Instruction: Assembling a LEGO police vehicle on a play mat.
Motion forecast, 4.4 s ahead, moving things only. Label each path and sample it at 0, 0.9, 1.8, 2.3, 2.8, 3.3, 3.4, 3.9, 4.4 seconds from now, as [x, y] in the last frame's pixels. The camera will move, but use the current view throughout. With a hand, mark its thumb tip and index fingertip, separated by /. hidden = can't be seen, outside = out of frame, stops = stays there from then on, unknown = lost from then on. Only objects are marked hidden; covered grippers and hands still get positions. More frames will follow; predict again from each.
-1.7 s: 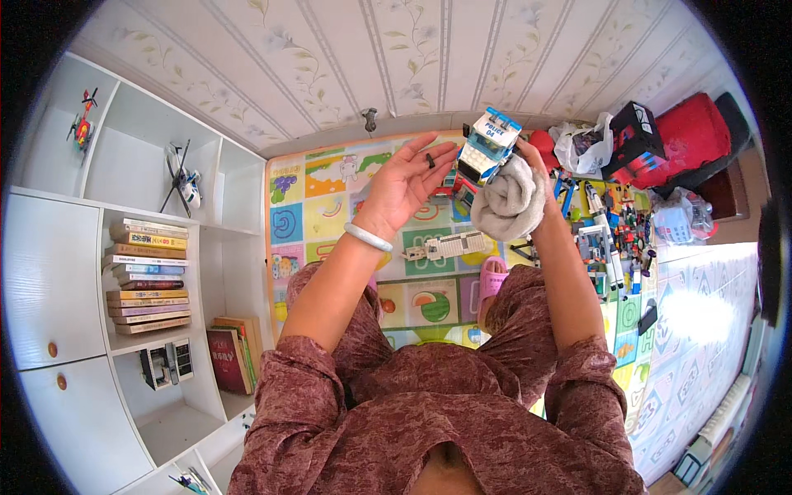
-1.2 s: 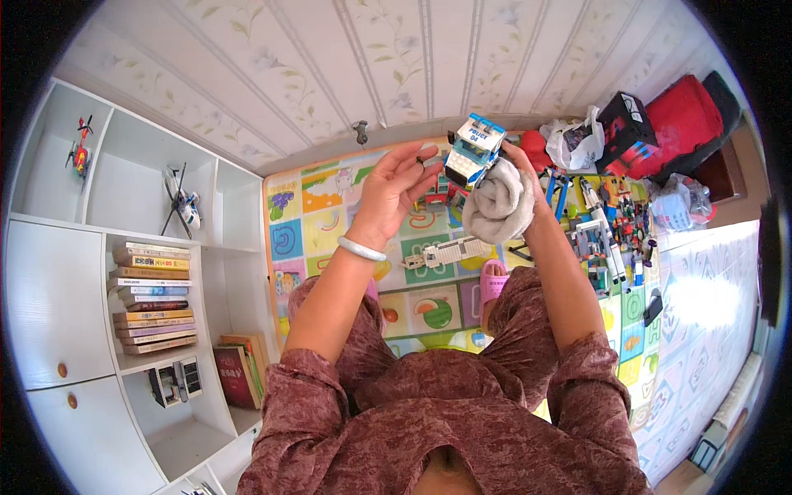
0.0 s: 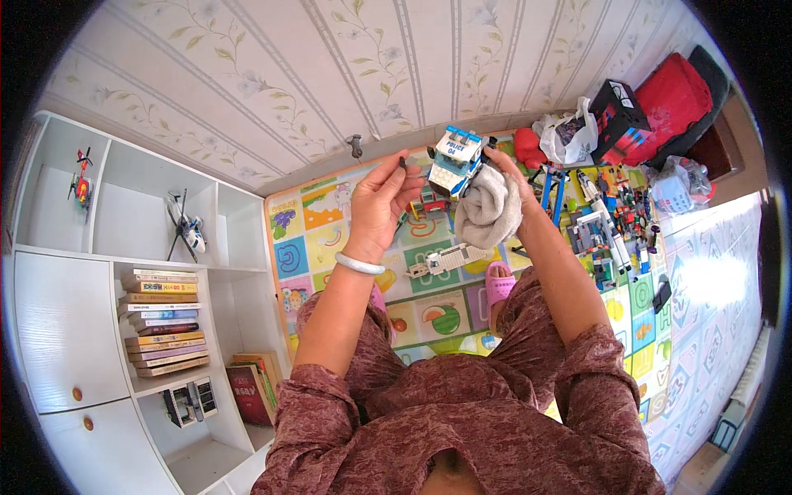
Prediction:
white and blue LEGO police truck: [455, 162] [446, 169] [440, 174] [434, 175] [415, 166] [405, 158] [408, 159] [418, 165] [428, 166]
light grey cleaning cloth: [488, 209] [481, 213] [479, 218] [478, 215] [475, 206] [466, 223] [463, 223] [465, 221] [470, 220]
small black LEGO mirror piece: [402, 162] [434, 177] hidden hidden hidden hidden hidden hidden hidden
left hand: [401, 171]/[405, 155] [430, 187]/[425, 175] [421, 178]/[435, 174] [422, 183]/[434, 171] [406, 179]/[414, 163] [408, 175]/[408, 155] [412, 177]/[408, 155] [420, 179]/[420, 162] [425, 179]/[427, 161]
right hand: [487, 148]/[470, 157] [479, 154]/[462, 166] [472, 157]/[453, 167] [471, 154]/[451, 169] [470, 153]/[454, 164] [447, 181]/[448, 173] [441, 183]/[447, 177] [445, 182]/[449, 176] [449, 180]/[449, 176]

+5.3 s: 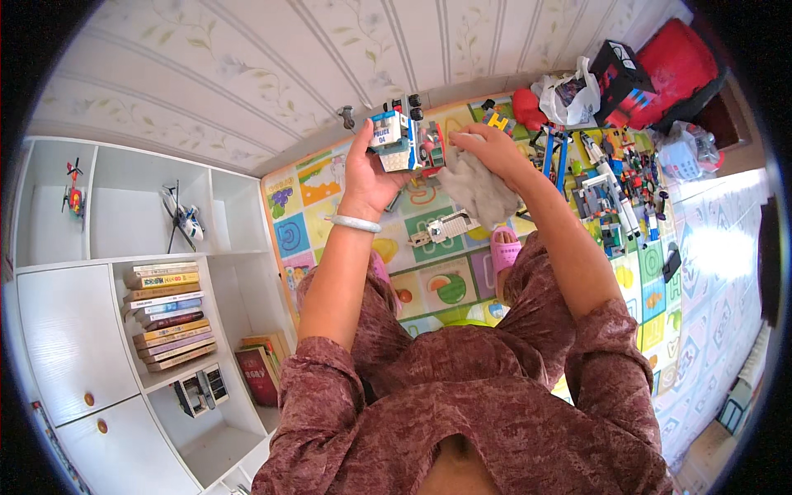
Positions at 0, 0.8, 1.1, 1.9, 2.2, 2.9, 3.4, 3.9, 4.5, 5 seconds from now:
white and blue LEGO police truck: [394, 139] [358, 128] [342, 132] [344, 141] [348, 143] [338, 136] [346, 135] [361, 129] stops
light grey cleaning cloth: [478, 187] [483, 255] [478, 283] [466, 280] stops
small black LEGO mirror piece: hidden hidden hidden hidden hidden [424, 135] [399, 119] [402, 113] [404, 112] [387, 122]
left hand: [364, 119]/[404, 117] [332, 125]/[363, 112] [315, 126]/[349, 113] [315, 137]/[352, 118] [321, 140]/[359, 121] [311, 134]/[347, 117] [326, 131]/[364, 111] [341, 127]/[379, 111] [343, 126]/[382, 110] [345, 129]/[375, 113]
right hand: [455, 140]/[457, 144] [455, 234]/[459, 220] [458, 269]/[461, 256] [465, 223]/[471, 216] [466, 221]/[471, 214] [431, 136]/[423, 135] [413, 112]/[407, 116] [417, 107]/[410, 111] [417, 111]/[402, 96] [395, 127]/[386, 114]

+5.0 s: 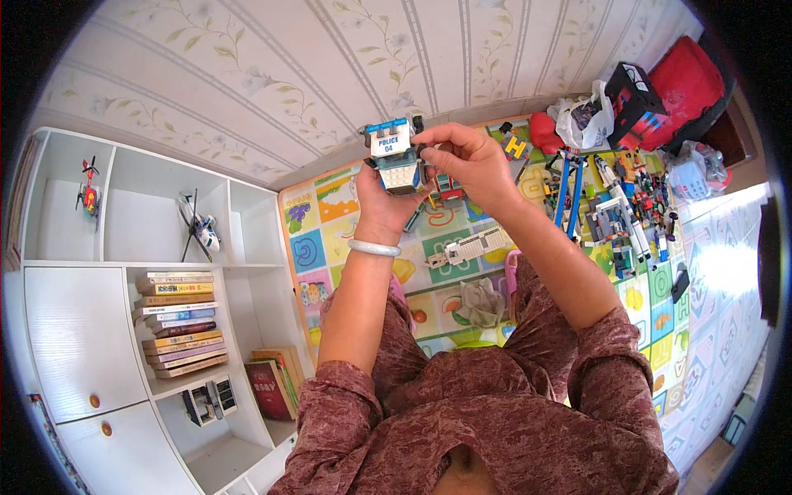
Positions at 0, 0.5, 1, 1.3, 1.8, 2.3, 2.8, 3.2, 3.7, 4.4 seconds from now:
white and blue LEGO police truck: [394, 155] [396, 155] [395, 153] [394, 153] [395, 153] [405, 150] [411, 146] [404, 147] [401, 148] [413, 143]
small black LEGO mirror piece: [418, 147] [420, 148] [421, 148] [422, 147] [420, 147] [428, 143] [434, 137] [426, 137] [423, 140] [437, 133]
left hand: [373, 151]/[404, 137] [374, 149]/[404, 135] [369, 147]/[401, 135] [369, 145]/[404, 135] [366, 144]/[401, 134] [372, 137]/[406, 129] [379, 135]/[406, 126] [376, 138]/[404, 128] [374, 144]/[406, 130] [381, 135]/[409, 124]
right hand: [426, 153]/[418, 139] [425, 158]/[420, 144] [424, 159]/[421, 143] [423, 157]/[426, 146] [422, 157]/[423, 145] [428, 151]/[430, 142] [437, 141]/[436, 138] [433, 146]/[429, 138] [430, 149]/[427, 137] [438, 143]/[437, 136]

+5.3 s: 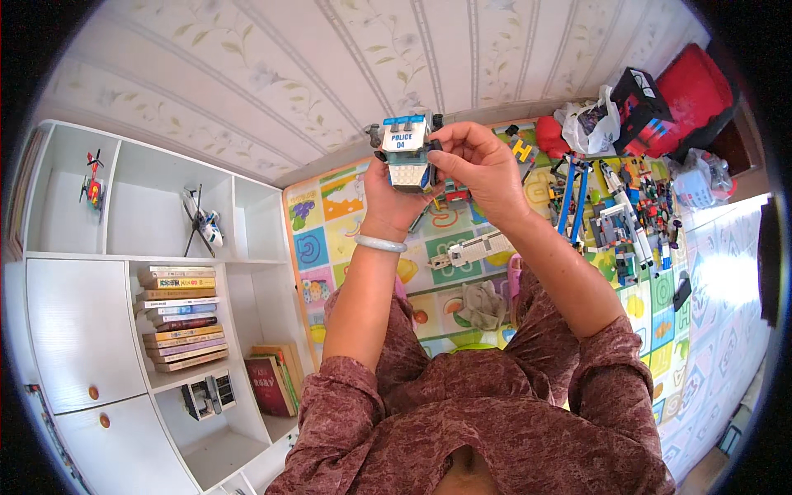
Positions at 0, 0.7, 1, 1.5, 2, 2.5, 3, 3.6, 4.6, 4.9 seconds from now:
right hand: [435, 157]/[434, 138] [445, 145]/[440, 132] [446, 145]/[439, 134] [443, 149]/[441, 135] [446, 153]/[442, 138] [450, 141]/[446, 131] [447, 143]/[441, 133] [447, 144]/[438, 138] [453, 149]/[447, 139] [442, 150]/[435, 137]

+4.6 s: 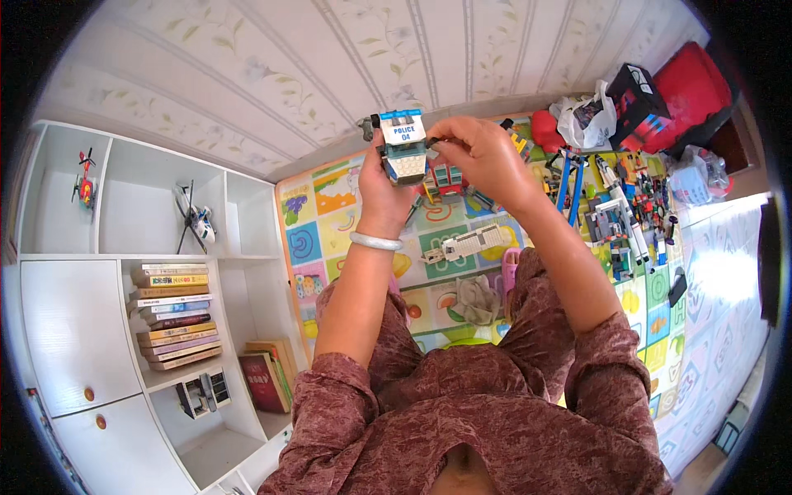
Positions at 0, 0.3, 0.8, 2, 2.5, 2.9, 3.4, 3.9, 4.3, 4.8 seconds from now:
white and blue LEGO police truck: [402, 145] [400, 143] [395, 145] [400, 145] [393, 144] [396, 144] [383, 142] [355, 145] [343, 150] [333, 160]
small black LEGO mirror piece: [431, 142] [426, 136] [420, 141] [424, 144] [418, 140] [421, 141] [405, 132] [375, 130] [362, 134] [353, 147]
left hand: [377, 133]/[405, 125] [369, 133]/[405, 123] [365, 137]/[398, 127] [367, 136]/[396, 125] [368, 140]/[401, 125] [372, 140]/[407, 126] [360, 142]/[394, 125] [331, 145]/[364, 125] [311, 154]/[343, 134] [305, 163]/[333, 141]
right hand: [446, 143]/[440, 133] [434, 144]/[428, 131] [433, 145]/[425, 131] [429, 138]/[423, 142] [430, 135]/[420, 134] [429, 142]/[422, 137] [458, 137]/[452, 135] [466, 215]/[468, 217] [488, 278]/[491, 277] [468, 297]/[471, 295]

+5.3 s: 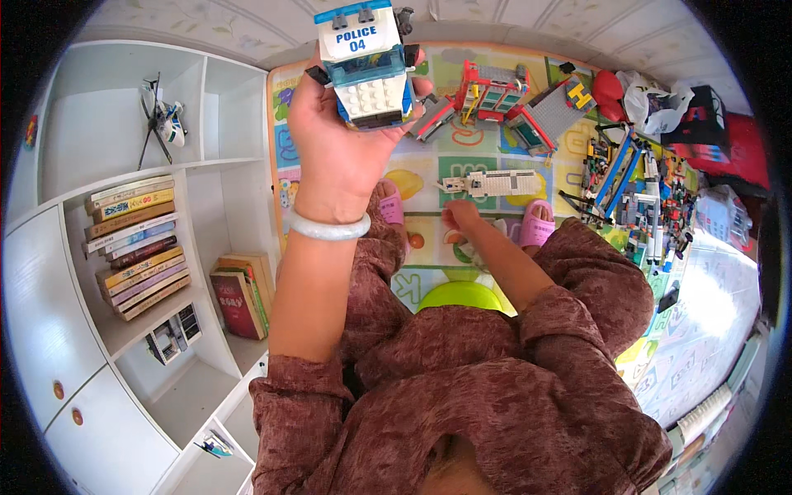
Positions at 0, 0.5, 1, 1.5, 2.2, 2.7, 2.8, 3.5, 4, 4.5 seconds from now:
white and blue LEGO police truck: [365, 64] [336, 85] [332, 89] [332, 92] [343, 86] [337, 80] [350, 81] [389, 57] [426, 44] [524, 47]
light grey cleaning cloth: [485, 244] [485, 244] [485, 244] [485, 244] [485, 244] [485, 244] [486, 242] [446, 259] [545, 175] [545, 168]
small black LEGO mirror piece: [410, 54] [379, 76] [372, 81] [369, 87] [381, 81] [376, 72] [387, 75] [427, 53] [466, 40] hidden
left hand: [319, 62]/[381, 30] [294, 82]/[354, 47] [291, 86]/[352, 52] [291, 88]/[349, 54] [298, 84]/[359, 51] [303, 74]/[358, 47] [314, 74]/[369, 50] [344, 48]/[401, 29] [382, 27]/[427, 15] [487, 33]/[501, 30]
right hand: [441, 205]/[441, 211] [438, 186]/[434, 191] [437, 189]/[434, 193] [436, 188]/[431, 191] [450, 184]/[449, 191] [458, 218]/[471, 207] [466, 239]/[475, 224] [448, 230]/[442, 227] [594, 112]/[575, 93] [547, 107]/[562, 81]

